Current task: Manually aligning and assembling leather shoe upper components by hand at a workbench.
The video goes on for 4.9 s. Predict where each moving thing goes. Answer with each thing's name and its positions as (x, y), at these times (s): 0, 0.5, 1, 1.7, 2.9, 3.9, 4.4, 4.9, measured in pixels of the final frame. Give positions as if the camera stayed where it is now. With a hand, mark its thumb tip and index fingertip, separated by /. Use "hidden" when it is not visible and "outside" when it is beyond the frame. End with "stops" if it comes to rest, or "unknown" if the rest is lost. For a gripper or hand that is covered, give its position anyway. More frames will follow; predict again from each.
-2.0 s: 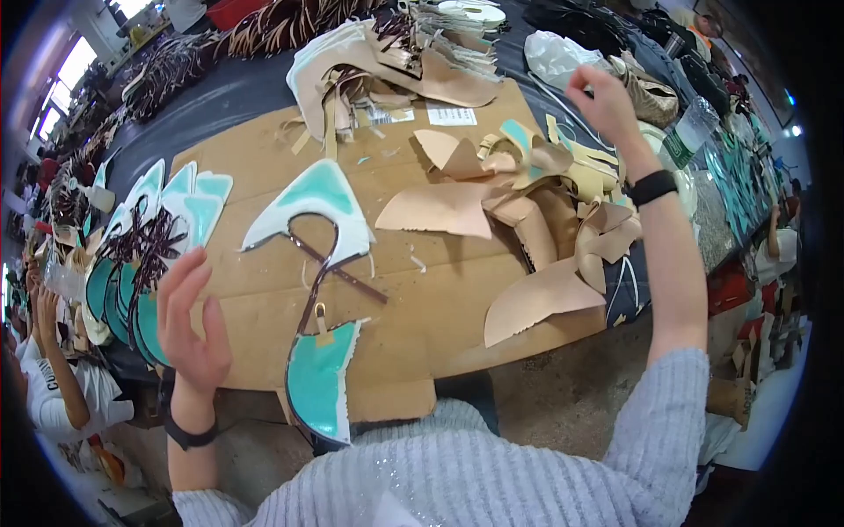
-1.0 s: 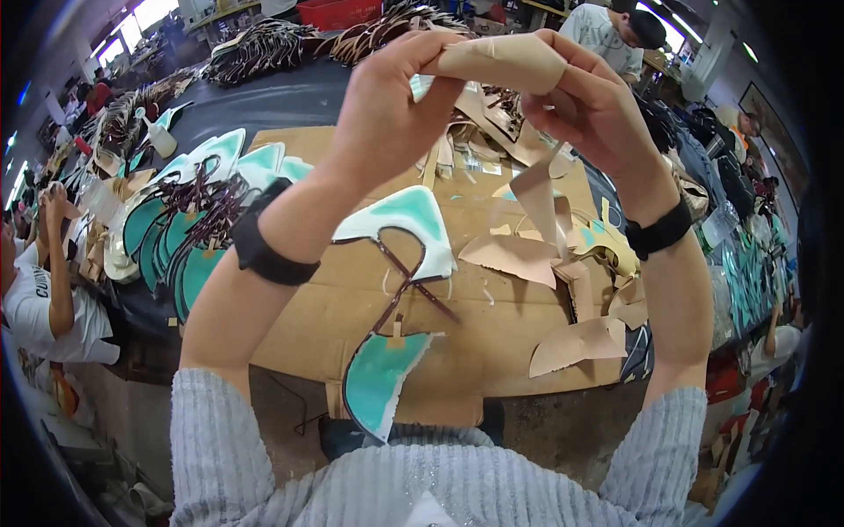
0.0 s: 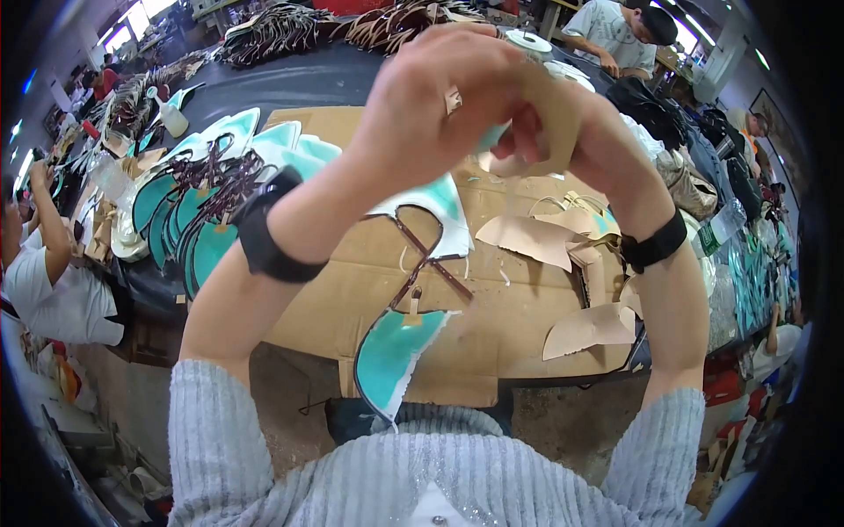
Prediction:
beige leather shoe lining: (551, 116) (405, 185) (482, 158) (550, 139) (297, 135) (464, 239) stops
teal and white shoe upper with maroon straps: (425, 261) (425, 261) (421, 265) (440, 257) (446, 253) stops
left hand: (500, 99)/(513, 69) (495, 9)/outside (355, 368)/(397, 352) (413, 196)/(400, 151) (184, 189)/(202, 176) (400, 185)/(391, 189) (380, 218)/(371, 226) (379, 187)/(377, 200)
right hand: (538, 87)/(508, 120) (548, 11)/(458, 21) (538, 4)/(516, 11) (591, 13)/(532, 10) (596, 54)/(511, 42) (453, 198)/(457, 205) (440, 201)/(442, 204) (452, 199)/(456, 204)

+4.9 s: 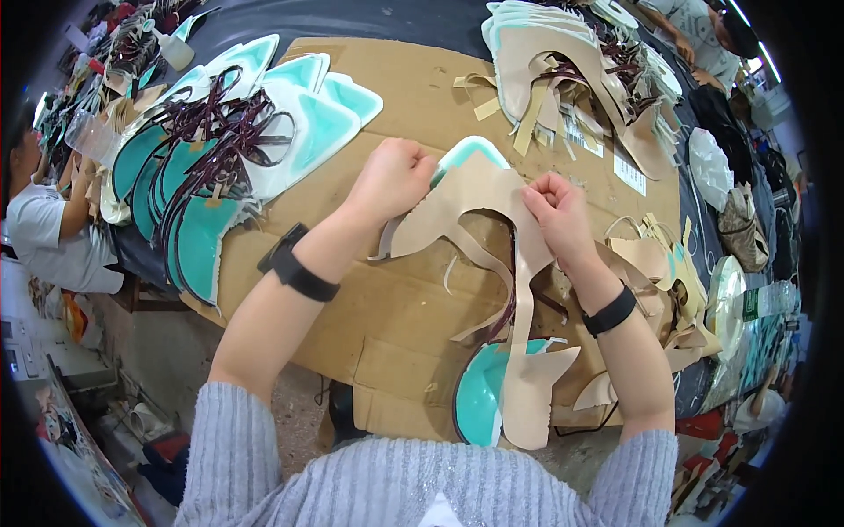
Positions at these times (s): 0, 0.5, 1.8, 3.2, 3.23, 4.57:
left hand: (432, 158)/(427, 173) (457, 170)/(444, 152) (457, 170)/(437, 178) (410, 206)/(400, 179) (410, 206)/(400, 179) (441, 160)/(427, 105)
right hand: (523, 191)/(526, 199) (524, 211)/(531, 211) (523, 196)/(527, 203) stops

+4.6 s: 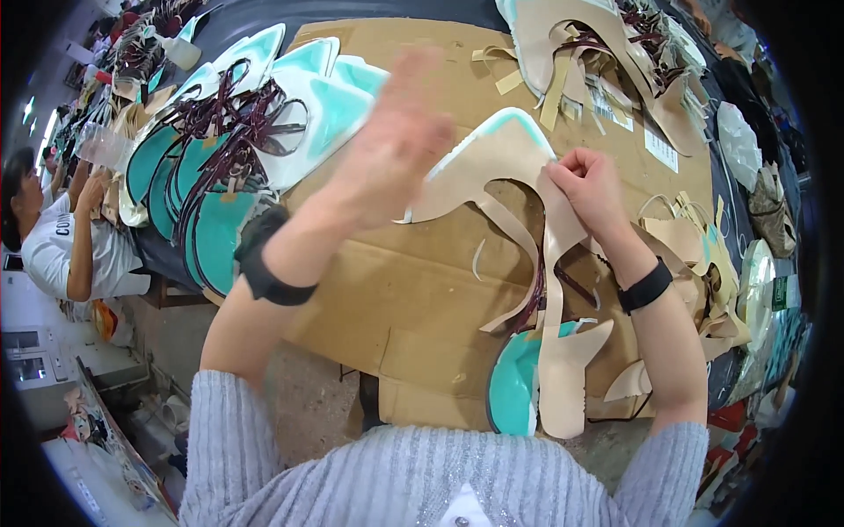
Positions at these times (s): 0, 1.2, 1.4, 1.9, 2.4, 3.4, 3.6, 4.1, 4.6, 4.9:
beige leather shoe lining: (559, 237) (539, 261) (537, 258) (539, 260) (542, 261) (542, 253) (542, 262) (534, 281) (591, 272) (588, 262)
teal and white shoe upper with maroon straps: (541, 270) (541, 270) (541, 270) (541, 270) (541, 270) (541, 270) (541, 270) (512, 285) (541, 297) (553, 290)
left hand: (463, 138)/(443, 81) (521, 262)/(556, 211) (526, 263)/(556, 210) (522, 266)/(557, 216) (520, 265)/(559, 217) (521, 214)/(548, 176) (519, 150)/(530, 133) (479, 382)/(505, 381) (509, 404)/(549, 377) (529, 223)/(554, 206)
right hand: (551, 167)/(557, 178) (566, 244)/(565, 260) (561, 242)/(561, 256) (585, 230)/(587, 228) (596, 229)/(601, 232) (617, 237)/(618, 237) (619, 242)/(617, 230) (582, 386)/(557, 383) (682, 309)/(667, 301) (685, 321)/(682, 285)

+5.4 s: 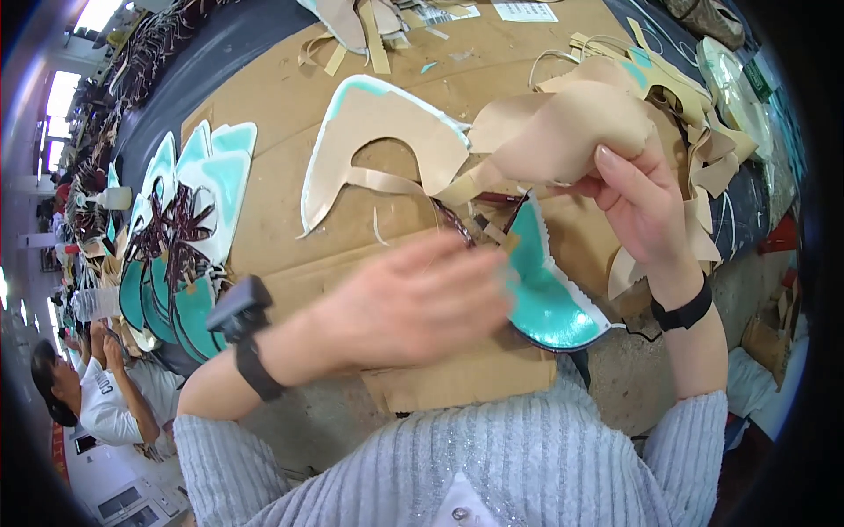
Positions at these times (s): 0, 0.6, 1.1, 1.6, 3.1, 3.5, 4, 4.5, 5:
beige leather shoe lining: (468, 184) (429, 227) (459, 223) (421, 233) (422, 251) (431, 235) (438, 243) (443, 292) (448, 296)
teal and white shoe upper with maroon straps: (464, 227) (440, 269) (434, 251) (425, 274) stops
left hand: (463, 302)/(498, 284) (416, 354)/(438, 342) (381, 224)/(439, 204) (377, 214)/(412, 197) (392, 242)/(428, 220) (407, 305)/(439, 283) (409, 322)/(438, 304) (443, 273)/(445, 262) (442, 269)/(438, 262)
right hand: (609, 151)/(572, 119) (528, 322)/(499, 304) (608, 236)/(571, 194) (502, 354)/(477, 328) (479, 381)/(449, 361) (500, 364)/(470, 350) (508, 354)/(468, 348) (511, 353)/(482, 347) (518, 350)/(481, 344)

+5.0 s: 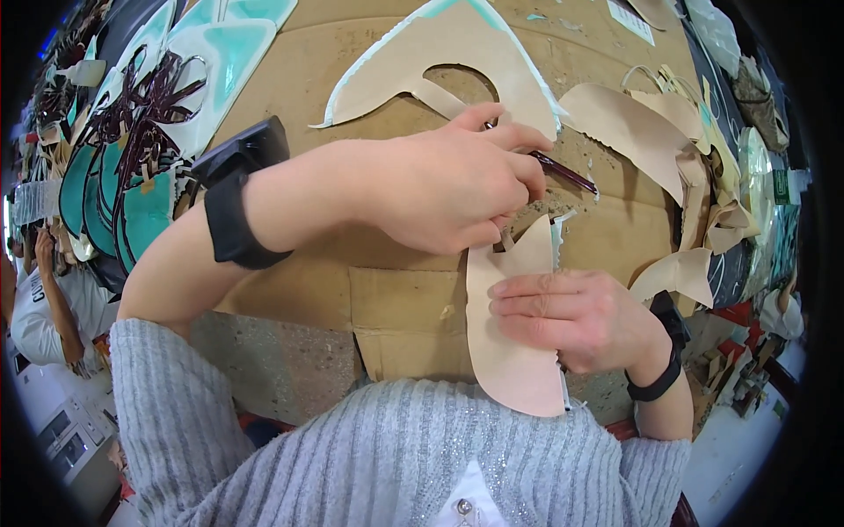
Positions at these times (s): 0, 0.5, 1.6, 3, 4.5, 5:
beige leather shoe lining: (485, 261) (495, 211) (496, 213) (526, 196) (561, 203) (522, 152)
teal and white shoe upper with maroon straps: (505, 242) (505, 242) (505, 242) (545, 211) (588, 181) (550, 122)
left hand: (487, 229)/(485, 220) (450, 283)/(482, 273) (450, 297)/(478, 288) (477, 303)/(503, 289) (502, 202)/(489, 196) (498, 169)/(484, 161)
right hand: (542, 336)/(512, 324) (538, 339)/(512, 317) (541, 332)/(505, 308) (634, 240)/(576, 239) (550, 243)/(524, 213) (553, 201)/(531, 193)

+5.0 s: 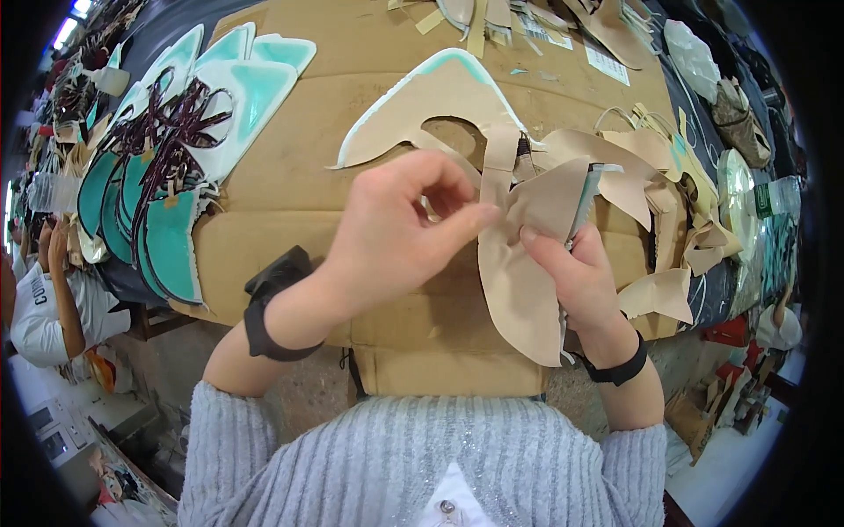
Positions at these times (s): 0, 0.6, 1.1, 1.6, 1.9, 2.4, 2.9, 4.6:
beige leather shoe lining: (498, 191) (509, 186) (495, 185) (506, 197) (491, 281) (494, 267) (487, 197) (480, 219)
teal and white shoe upper with maroon straps: (525, 165) (535, 169) (519, 175) (532, 181) (525, 200) (552, 240) (532, 208) (504, 211)
left hand: (478, 205)/(466, 199) (500, 211)/(476, 208) (505, 214)/(477, 214) (511, 235)/(495, 218) (520, 216)/(516, 186) (534, 234)/(529, 219) (460, 276)/(504, 272) (475, 289)/(443, 282)
right hand: (527, 232)/(508, 226) (530, 233)/(512, 225) (525, 244)/(504, 249) (533, 235)/(510, 243) (513, 261)/(489, 266) (507, 279)/(477, 280) (527, 239)/(503, 269) (500, 284)/(494, 283)

